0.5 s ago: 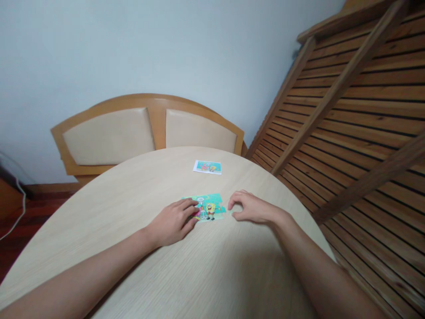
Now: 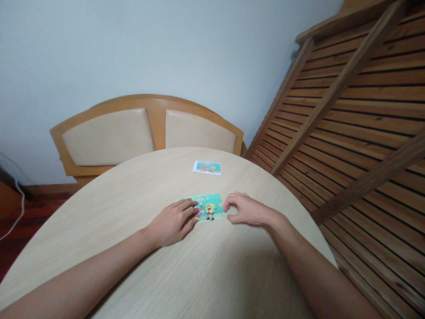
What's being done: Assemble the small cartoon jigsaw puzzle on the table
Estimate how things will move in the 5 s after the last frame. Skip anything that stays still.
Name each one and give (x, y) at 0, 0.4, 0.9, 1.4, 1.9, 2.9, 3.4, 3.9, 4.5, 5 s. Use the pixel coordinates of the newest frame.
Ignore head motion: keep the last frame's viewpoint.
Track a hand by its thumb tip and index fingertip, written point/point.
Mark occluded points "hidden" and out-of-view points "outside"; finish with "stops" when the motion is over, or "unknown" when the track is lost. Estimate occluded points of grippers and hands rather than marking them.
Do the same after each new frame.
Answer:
small turquoise puzzle piece: hidden hidden hidden (238, 193) (233, 202) (225, 205) (225, 206) hidden hidden hidden
right hand: (230, 217)/(224, 213) (229, 217)/(224, 214) (227, 216)/(223, 216) (240, 193)/(238, 192) (234, 205)/(231, 203) (223, 205)/(222, 206) (224, 207)/(222, 208) (227, 214)/(225, 216) (225, 209)/(223, 212) (222, 213)/(217, 210)

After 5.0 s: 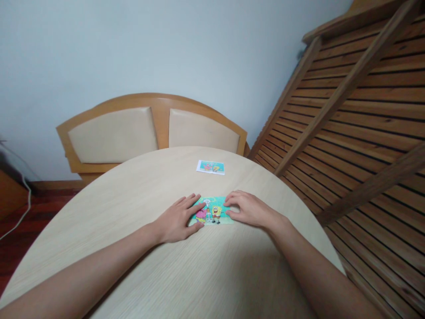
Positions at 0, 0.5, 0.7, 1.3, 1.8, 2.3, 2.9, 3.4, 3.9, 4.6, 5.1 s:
small cartoon jigsaw puzzle: (211, 211) (209, 210) (209, 209) (239, 194) (243, 175) (245, 172) (245, 172) (243, 172) (212, 195) (210, 198) (213, 204)
left hand: (203, 225)/(206, 204) (203, 224)/(205, 202) (203, 221)/(206, 202) (198, 215)/(200, 200) (197, 214)/(201, 200) (205, 225)/(207, 202) (209, 215)/(209, 197) (208, 207)/(210, 196) (206, 203)/(203, 185) (207, 210)/(207, 189) (207, 219)/(207, 191)
right hand: (227, 212)/(222, 209) (210, 227)/(206, 202) (211, 226)/(206, 203) (244, 202)/(241, 196) (246, 182)/(243, 177) (234, 189)/(239, 178) (222, 209)/(224, 194) (234, 185)/(243, 176) (206, 212)/(207, 209) (210, 211)/(210, 185) (212, 202)/(212, 184)

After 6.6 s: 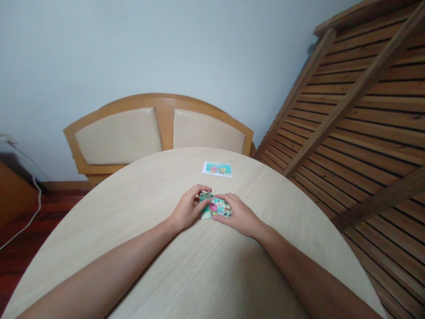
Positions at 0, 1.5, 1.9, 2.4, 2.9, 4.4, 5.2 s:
small cartoon jigsaw puzzle: (215, 206) (222, 209) (220, 210) (216, 214) (214, 213) (218, 216) (219, 218)
left hand: (210, 200)/(212, 192) (215, 212)/(217, 207) (202, 220)/(203, 207) (202, 223)/(216, 209) (199, 219)/(210, 206) (205, 218)/(214, 214) (205, 221)/(216, 210)
right hand: (214, 217)/(214, 197) (219, 220)/(218, 196) (231, 217)/(235, 212) (226, 213)/(219, 207) (219, 218)/(214, 209) (232, 207)/(223, 212) (230, 211)/(221, 204)

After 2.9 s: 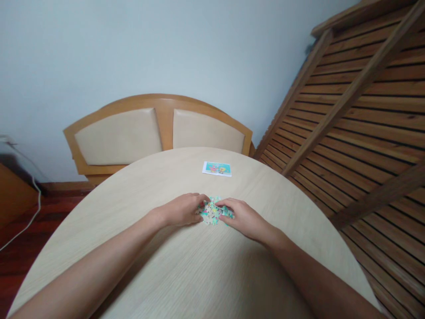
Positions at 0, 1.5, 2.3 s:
right hand: (219, 217)/(213, 207) (231, 206)/(222, 211) (229, 209)/(220, 203)

